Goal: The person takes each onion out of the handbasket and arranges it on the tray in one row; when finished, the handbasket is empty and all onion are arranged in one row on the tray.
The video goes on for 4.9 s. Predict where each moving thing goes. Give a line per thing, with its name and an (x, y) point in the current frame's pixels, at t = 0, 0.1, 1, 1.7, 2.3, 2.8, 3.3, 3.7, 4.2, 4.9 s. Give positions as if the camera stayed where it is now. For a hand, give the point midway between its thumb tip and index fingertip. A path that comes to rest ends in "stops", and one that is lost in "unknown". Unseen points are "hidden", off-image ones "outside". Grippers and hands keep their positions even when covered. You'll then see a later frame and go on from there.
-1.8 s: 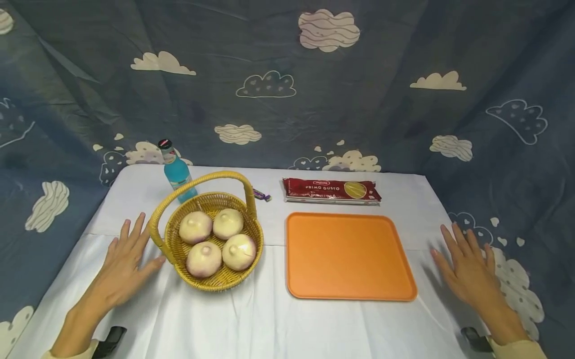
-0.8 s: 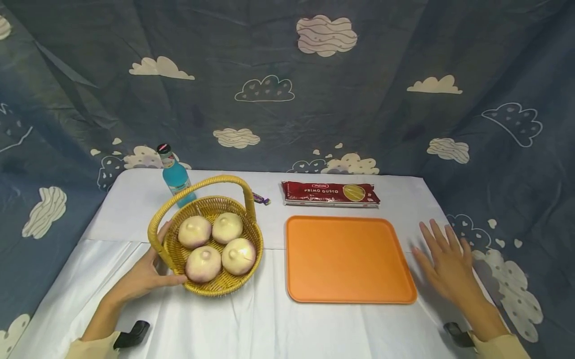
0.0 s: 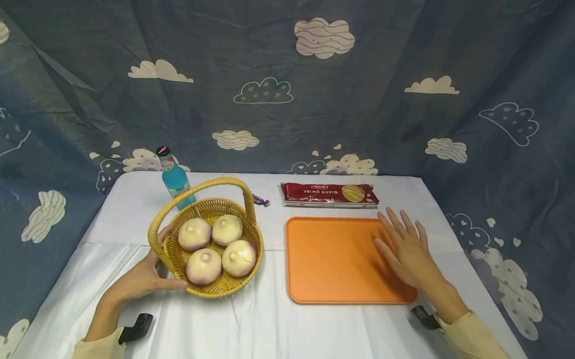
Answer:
right hand: (383, 226) (377, 226) (328, 216) (290, 217) (270, 228) (261, 235) (250, 244) (238, 249) (235, 256) (235, 259)

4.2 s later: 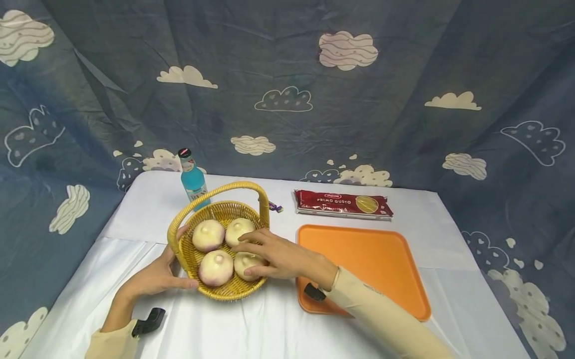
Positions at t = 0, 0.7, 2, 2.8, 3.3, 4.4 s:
white and purple onion: (250, 264) (249, 264) (250, 266) (249, 264) (250, 259) (286, 252)
right hand: (248, 259) (247, 263) (248, 266) (247, 265) (249, 258) (287, 253)

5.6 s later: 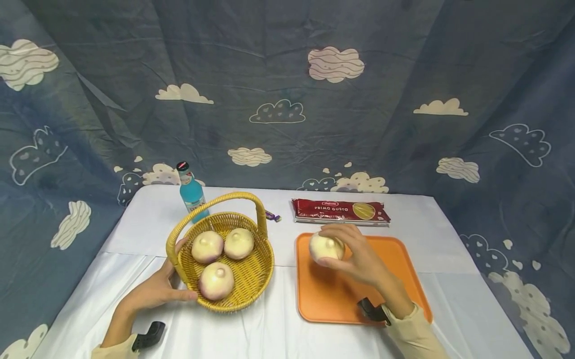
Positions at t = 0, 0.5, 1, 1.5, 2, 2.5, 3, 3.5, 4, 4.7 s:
white and purple onion: (327, 248) (350, 247) (367, 251) (380, 250) (394, 253) (404, 262) (402, 265) (400, 268) (402, 270) (406, 272)
right hand: (327, 247) (350, 244) (367, 249) (380, 246) (394, 249) (405, 257) (402, 260) (400, 262) (403, 265) (405, 266)

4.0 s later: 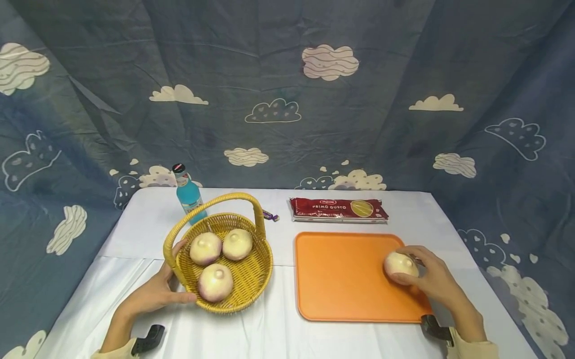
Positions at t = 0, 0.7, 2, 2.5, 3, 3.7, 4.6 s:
right hand: (401, 262) (404, 263) (395, 254) (382, 252) (362, 247) (330, 246) (291, 245)

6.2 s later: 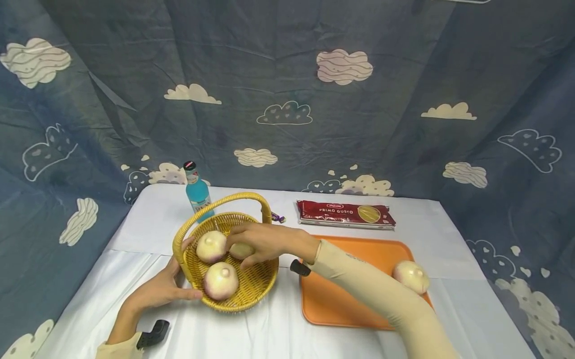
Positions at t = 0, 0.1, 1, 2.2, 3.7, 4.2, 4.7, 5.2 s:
white and purple onion: (243, 245) (243, 245) (242, 245) (242, 247) (244, 256) (251, 262) (260, 265) (274, 262)
right hand: (243, 259) (242, 258) (245, 251) (243, 252) (246, 261) (251, 268) (260, 269) (273, 266)

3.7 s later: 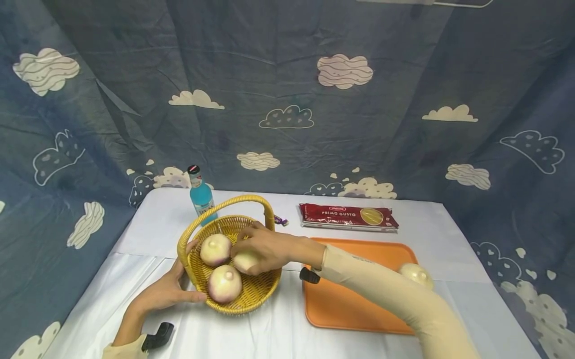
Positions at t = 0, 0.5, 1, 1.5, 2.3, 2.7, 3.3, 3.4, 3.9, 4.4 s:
white and purple onion: (247, 258) (253, 264) (263, 267) (276, 263) (296, 259) (306, 260) (322, 261) (326, 261) (345, 263) (363, 266)
right hand: (249, 263) (254, 270) (263, 271) (276, 268) (296, 263) (306, 264) (321, 264) (325, 264) (343, 265) (361, 266)

